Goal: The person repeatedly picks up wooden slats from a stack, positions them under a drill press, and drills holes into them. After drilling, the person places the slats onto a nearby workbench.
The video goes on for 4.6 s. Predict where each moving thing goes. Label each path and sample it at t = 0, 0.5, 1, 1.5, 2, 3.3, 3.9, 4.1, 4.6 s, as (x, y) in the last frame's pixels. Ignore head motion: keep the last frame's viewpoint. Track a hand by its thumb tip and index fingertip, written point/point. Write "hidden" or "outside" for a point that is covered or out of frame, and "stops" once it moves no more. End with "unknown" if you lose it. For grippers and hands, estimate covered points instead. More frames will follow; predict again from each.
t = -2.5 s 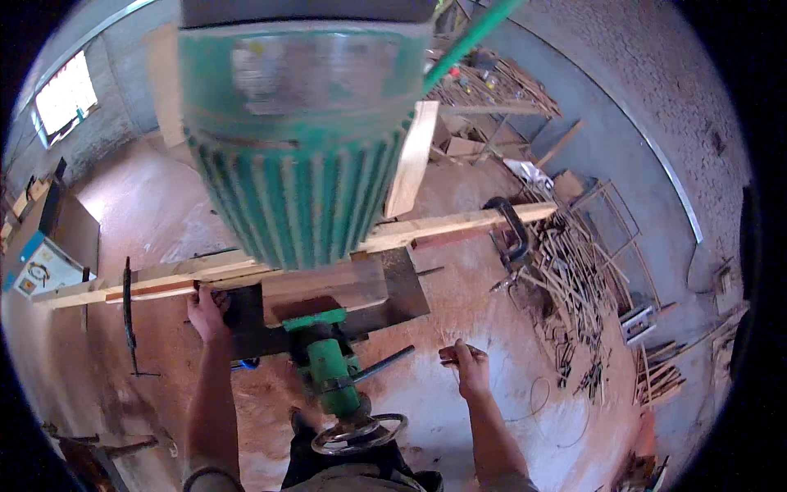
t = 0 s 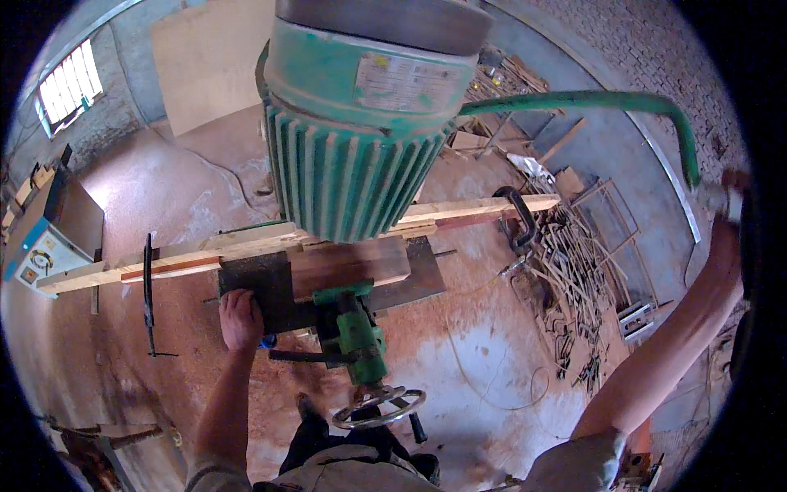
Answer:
pale wooden slat with holes: (366, 239) (366, 239) (366, 239) (366, 239) (366, 239) (362, 309) (210, 489) outside hidden
green drill press feed lever with white grip: hidden (614, 230) (562, 291) (635, 220) outside stops
dark metal vise locking lever: (305, 357) (305, 357) (305, 357) (300, 350) (331, 348) (401, 351) hidden hidden hidden
left hand: (252, 303)/(250, 294) (254, 302)/(253, 292) (252, 303)/(251, 293) (248, 300)/(245, 291) (262, 319)/(291, 298) (289, 449)/(247, 426) outside outside unknown

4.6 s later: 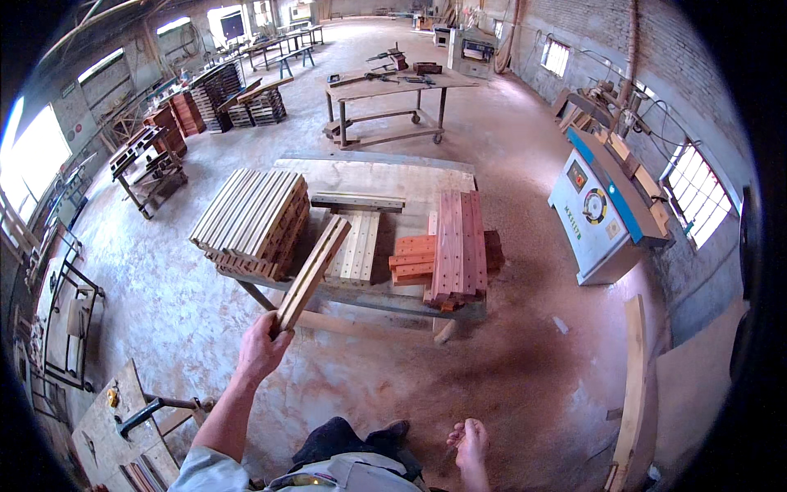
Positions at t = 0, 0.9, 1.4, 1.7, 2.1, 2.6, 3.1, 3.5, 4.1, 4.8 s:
pale wooden slat with holes: (310, 274) (266, 187) (266, 185) (269, 186) (269, 183) (263, 171) (263, 171) hidden hidden hidden
gray-brown wooden slat with holes: (357, 205) (357, 205) (357, 205) (357, 205) (357, 207) (364, 169) (444, 342) (505, 487) outside hidden
left hand: (290, 334)/(279, 319) (230, 195)/(235, 183) (231, 186)/(239, 175) (234, 183)/(242, 174) (234, 181)/(243, 169) (293, 209)/(304, 208) (393, 276)/(402, 286) (524, 438)/(529, 438) outside unknown
right hand: (471, 421)/(469, 423) (381, 333)/(380, 335) (390, 227)/(392, 232) (408, 215)/(405, 227) (410, 215)/(404, 223) (429, 198)/(433, 196) (475, 431)/(499, 415) outside outside unknown

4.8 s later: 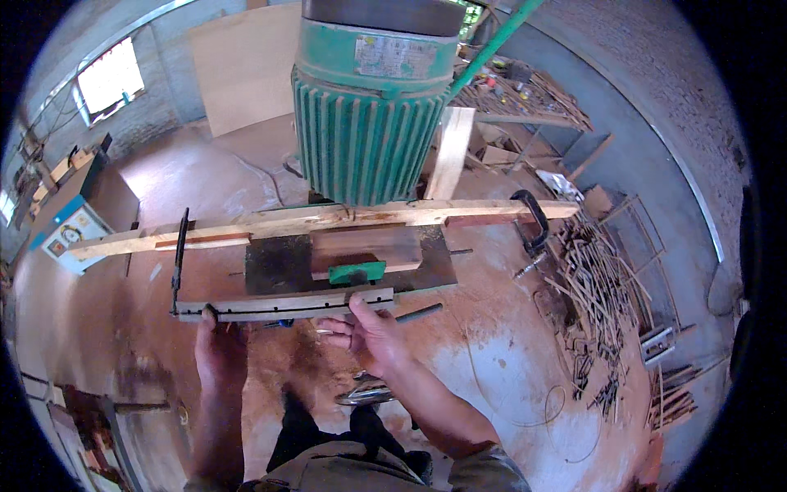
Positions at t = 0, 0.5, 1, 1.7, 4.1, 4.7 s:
gray-brown wooden slat with holes: (284, 305) (263, 238) (269, 223) (296, 230) (317, 233) (321, 234)
green drill press feed lever with white grip: (507, 31) (507, 31) (507, 31) (507, 31) (612, 153) (566, 241)
left hand: (202, 315)/(213, 308) (202, 250)/(206, 244) (209, 230)/(214, 226) (235, 234)/(241, 234) (260, 237)/(267, 241) (261, 237)/(268, 242)
right hand: (360, 295)/(343, 300) (486, 306)/(476, 315) (408, 275)/(408, 238) (407, 267)/(410, 233) unknown

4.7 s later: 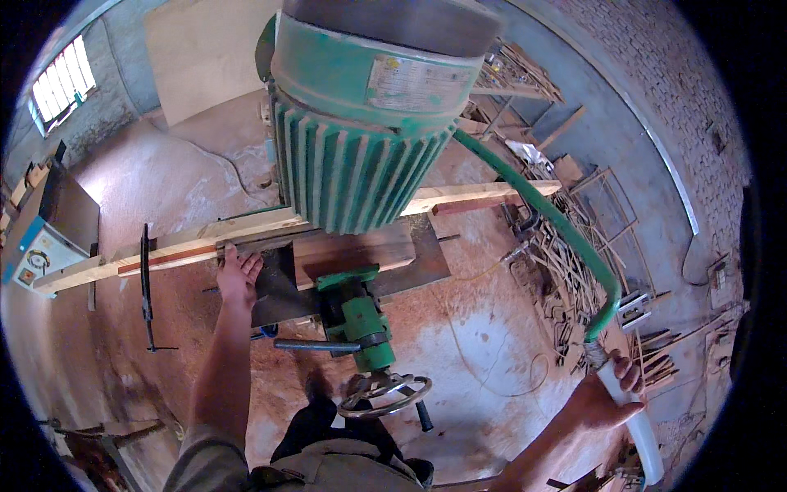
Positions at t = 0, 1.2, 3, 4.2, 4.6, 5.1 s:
gray-brown wooden slat with holes: (299, 237) (302, 234) (359, 221) (374, 221) stops
green drill press feed lever with white grip: (588, 256) outside outside (640, 149) (617, 234) (531, 272)
left hand: (229, 245)/(238, 248) (225, 251)/(225, 249) (297, 244)/(300, 234) (268, 301)/(267, 293) (273, 298)/(271, 290) (264, 303)/(261, 293)
right hand: (640, 410)/(633, 391) (277, 357)/(286, 330) (295, 336)/(302, 324) (735, 292)/(719, 282) (660, 390)/(656, 364) (571, 395)/(568, 380)

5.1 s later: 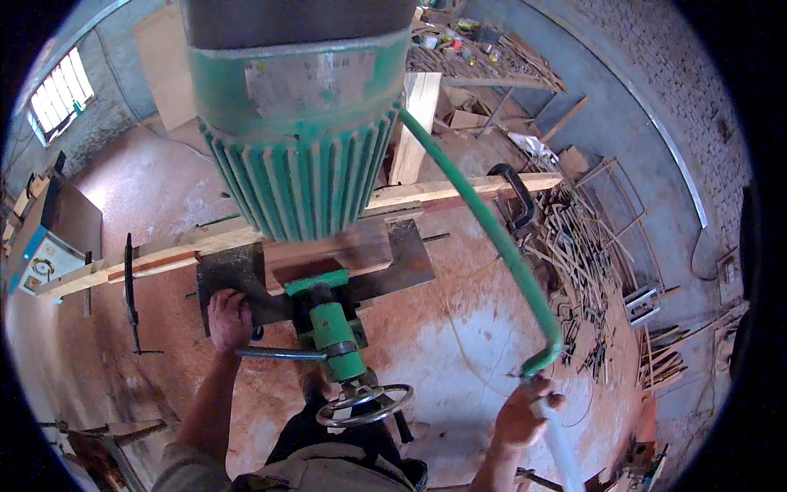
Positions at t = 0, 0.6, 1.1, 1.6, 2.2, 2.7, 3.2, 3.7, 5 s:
gray-brown wooden slat with holes: (354, 221) (354, 221) (338, 222) (421, 198) (239, 453) outside outside hidden hidden
green drill press feed lever with white grip: (523, 277) (472, 10) stops
dark metal vise locking lever: (280, 353) (277, 350) (379, 333) (392, 327) stops
left hand: (243, 307)/(241, 297) (222, 337)/(234, 325) (417, 349)/(414, 309) (302, 404)/(278, 374) (232, 485)/(185, 472) outside outside unknown
right hand: (563, 414)/(560, 397) (680, 63)/(653, 36) (409, 204)/(398, 208) (481, 179)/(467, 184) (336, 353)/(299, 342) (134, 485)/(136, 480) outside outside outside

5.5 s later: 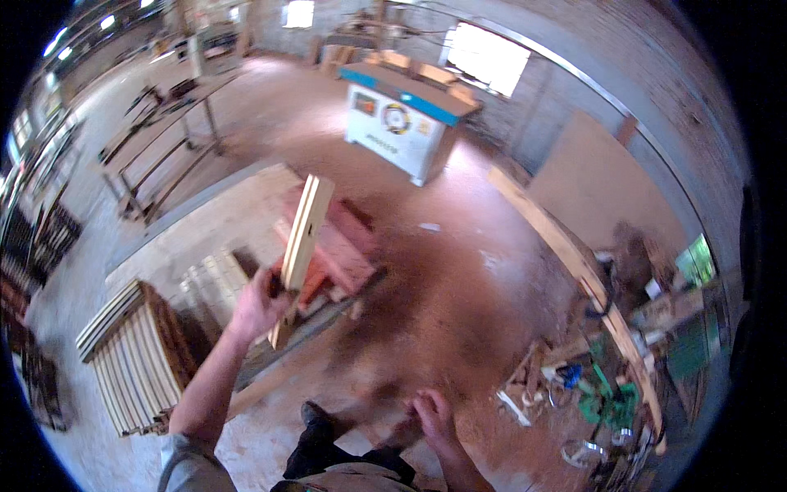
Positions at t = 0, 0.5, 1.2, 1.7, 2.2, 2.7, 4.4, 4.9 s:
pale wooden slat with holes: (298, 258) (573, 418) (621, 389) (615, 332) (610, 326) (611, 345) (616, 356) (617, 353)
left hand: (290, 295)/(279, 279) (527, 440)/(534, 424) (604, 353)/(604, 353) (606, 308)/(604, 310) (609, 296)/(606, 296) (605, 312)/(604, 317) (607, 333)/(601, 334) (609, 333)/(603, 335)
right hand: (415, 400)/(415, 396) (570, 422)/(566, 416) (624, 403)/(619, 399) (640, 426)/(642, 423) (624, 402)/(637, 382) (631, 403)/(644, 390) unknown

